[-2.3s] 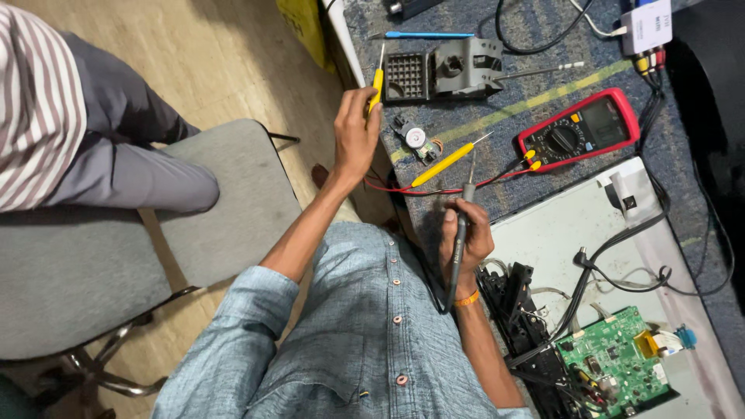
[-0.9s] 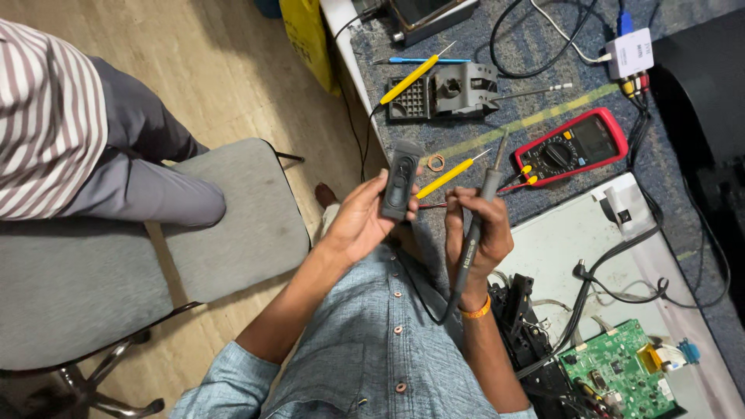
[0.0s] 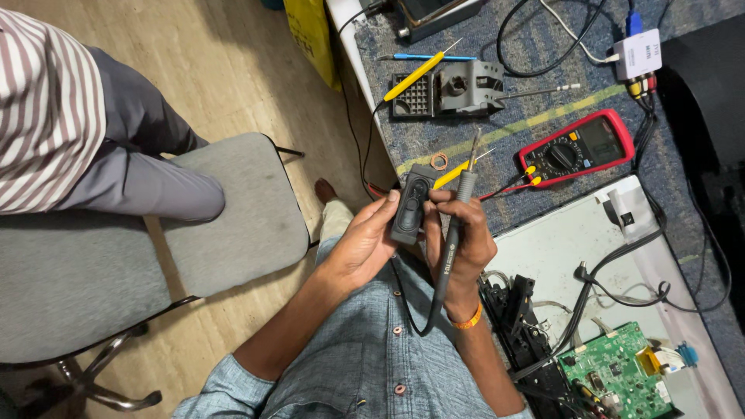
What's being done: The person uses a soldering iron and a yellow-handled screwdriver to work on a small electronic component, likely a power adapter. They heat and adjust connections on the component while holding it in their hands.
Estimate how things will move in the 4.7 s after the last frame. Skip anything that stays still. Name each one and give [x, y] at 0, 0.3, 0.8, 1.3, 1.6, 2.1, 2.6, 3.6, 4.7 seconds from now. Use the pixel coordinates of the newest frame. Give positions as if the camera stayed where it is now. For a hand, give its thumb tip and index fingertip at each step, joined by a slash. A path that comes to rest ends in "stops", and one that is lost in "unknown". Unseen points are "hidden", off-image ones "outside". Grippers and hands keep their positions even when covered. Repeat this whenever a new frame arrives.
small black rectangular speaker: [413, 205] [414, 205] [426, 206] [427, 206] [428, 206] [427, 205] [424, 203] [427, 205] [432, 203]
left hand: [390, 192]/[417, 195] [390, 193]/[419, 197] [410, 206]/[430, 194] [411, 209]/[431, 193] [411, 210]/[431, 194] [413, 211]/[428, 192] [408, 208]/[426, 192] [411, 208]/[430, 194] [415, 208]/[433, 194]

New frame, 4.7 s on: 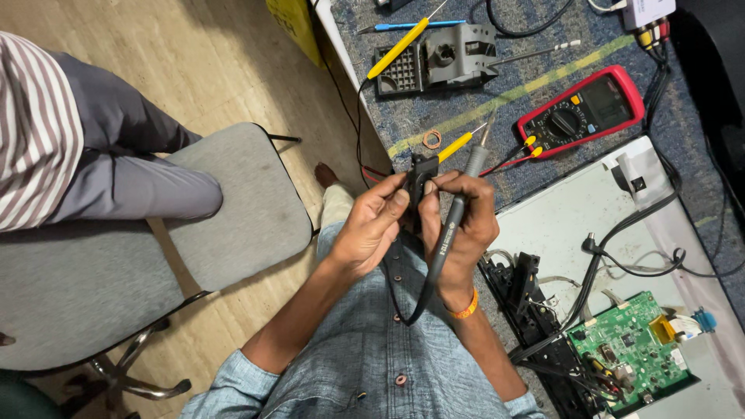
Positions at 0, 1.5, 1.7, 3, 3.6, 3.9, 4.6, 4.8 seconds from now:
small black rectangular speaker: [419, 186] [422, 198] [423, 197] [412, 197] [415, 193] [374, 187] [321, 200] [341, 205]
gray soldering iron: [461, 196] [465, 218] [466, 221] [475, 213] [467, 211] [473, 200] [453, 33] [437, 36]
left hand: [403, 194]/[422, 176] [403, 194]/[428, 187] [403, 194]/[429, 187] [404, 208]/[408, 185] [412, 215]/[408, 187] [367, 192]/[369, 174] [307, 199]/[323, 180] [326, 203]/[340, 189]
right hand: [430, 188]/[447, 188] [429, 206]/[452, 223] [427, 210]/[451, 228] [443, 202]/[467, 204] [439, 203]/[461, 200] [467, 172]/[470, 152] [452, 45]/[469, 37] [440, 41]/[459, 37]

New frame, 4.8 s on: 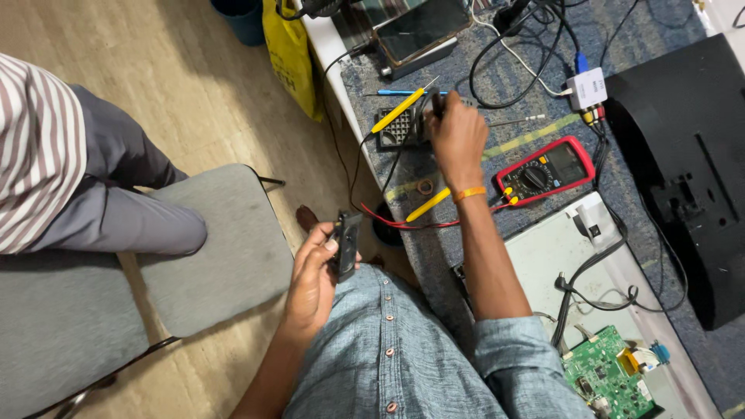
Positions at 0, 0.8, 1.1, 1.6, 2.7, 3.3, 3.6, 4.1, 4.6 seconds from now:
small black rectangular speaker: [346, 244] [382, 247] [383, 245] [387, 246] [430, 244] [436, 236] [414, 238] [404, 238] [418, 254]
yellow probe with red lead: [431, 204] [437, 195] [454, 209] [451, 215] stops
left hand: [333, 242]/[345, 229] [383, 261]/[378, 238] [389, 262]/[381, 235] [399, 263]/[391, 237] [423, 261]/[425, 243] [422, 254]/[431, 234] [417, 253]/[417, 227] [414, 251]/[405, 221] [422, 269]/[421, 239]
right hand: [431, 109]/[446, 107] [439, 205]/[436, 190] [466, 215]/[462, 201] [459, 231]/[462, 220] [449, 250]/[449, 238] [444, 236]/[448, 235] [437, 236]/[446, 237] [431, 241]/[446, 233] [447, 263]/[448, 256]

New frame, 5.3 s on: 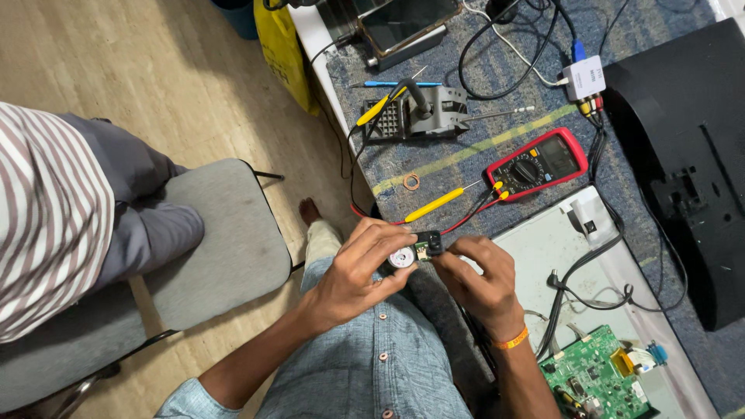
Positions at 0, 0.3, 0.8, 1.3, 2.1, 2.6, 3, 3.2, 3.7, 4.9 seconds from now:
small black rectangular speaker: [409, 253] [404, 250] [397, 247] [397, 250] [387, 233] [387, 235] [387, 235] [388, 230] [388, 226] [373, 232]
left hand: [410, 270]/[411, 238] [407, 267]/[407, 233] [405, 264]/[403, 231] [407, 264]/[402, 234] [383, 234]/[391, 223] [382, 231]/[394, 227] [380, 231]/[394, 226] [383, 234]/[394, 220] [395, 246]/[389, 217] [356, 227]/[380, 225]
right hand: [436, 259]/[444, 256] [431, 263]/[440, 255] [426, 259]/[440, 243] [431, 258]/[436, 250] [456, 238]/[452, 234] [454, 235]/[450, 229] [447, 232]/[441, 227] [453, 229]/[445, 227] [458, 221]/[447, 220] [425, 110]/[454, 78]

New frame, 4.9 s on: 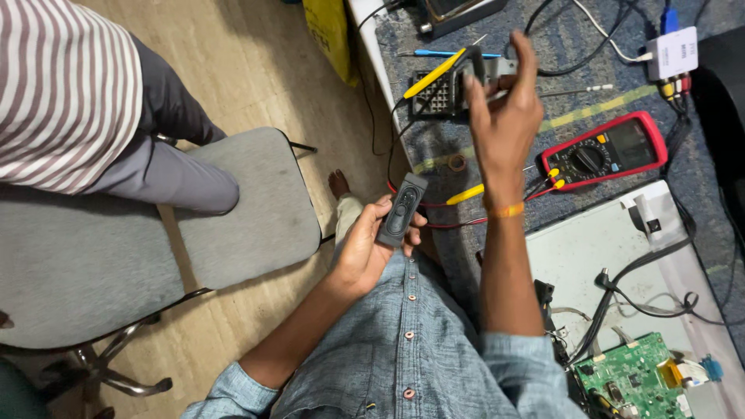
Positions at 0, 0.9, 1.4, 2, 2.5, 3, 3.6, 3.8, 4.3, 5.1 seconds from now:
small black rectangular speaker: [402, 209] [403, 200] [410, 189] [409, 194] stops
gray soldering iron: [478, 66] [524, 219] [494, 243] [492, 240] [442, 263] stops
left hand: [385, 203]/[410, 203] [383, 196]/[408, 182] [415, 207]/[402, 179] [409, 201]/[405, 184] [389, 194]/[418, 182] [391, 196]/[423, 183] [392, 198]/[424, 184] [392, 197]/[424, 184] [392, 198]/[422, 184] [389, 196]/[418, 183]
right hand: [470, 78]/[509, 41] [532, 260]/[544, 225] [493, 265]/[506, 234] [494, 260]/[508, 230] [431, 263]/[450, 248] [424, 259]/[438, 250] stops

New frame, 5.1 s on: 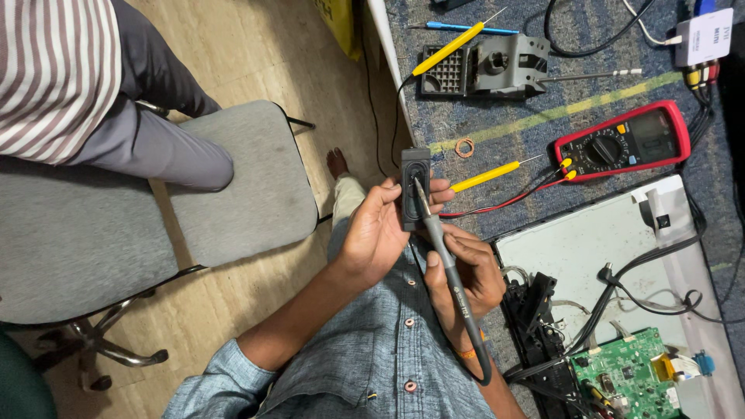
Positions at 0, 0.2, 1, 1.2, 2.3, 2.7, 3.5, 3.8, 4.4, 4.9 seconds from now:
small black rectangular speaker: [416, 190] [418, 191] [410, 188] [405, 184] [377, 188] [402, 187] [420, 200] stops
gray soldering iron: [445, 256] [444, 256] [461, 256] [515, 221] [491, 33] stops
yellow probe with red lead: [487, 176] [487, 176] [487, 176] [487, 176] [484, 181] [566, 243] [488, 258] [489, 256] [486, 259] [448, 268]
left hand: [396, 185]/[427, 172] [398, 187]/[429, 172] [392, 182]/[419, 171] [387, 180]/[417, 170] [359, 186]/[388, 170] [383, 179]/[410, 171] [401, 197]/[420, 187] stops
right hand: [434, 252]/[446, 242] [433, 251]/[444, 243] [454, 252]/[466, 239] [500, 200]/[519, 193] [485, 188]/[484, 172] [536, 240]/[563, 217] [450, 227]/[475, 227] [449, 227]/[475, 226] [446, 228]/[472, 227] [422, 229]/[445, 231]

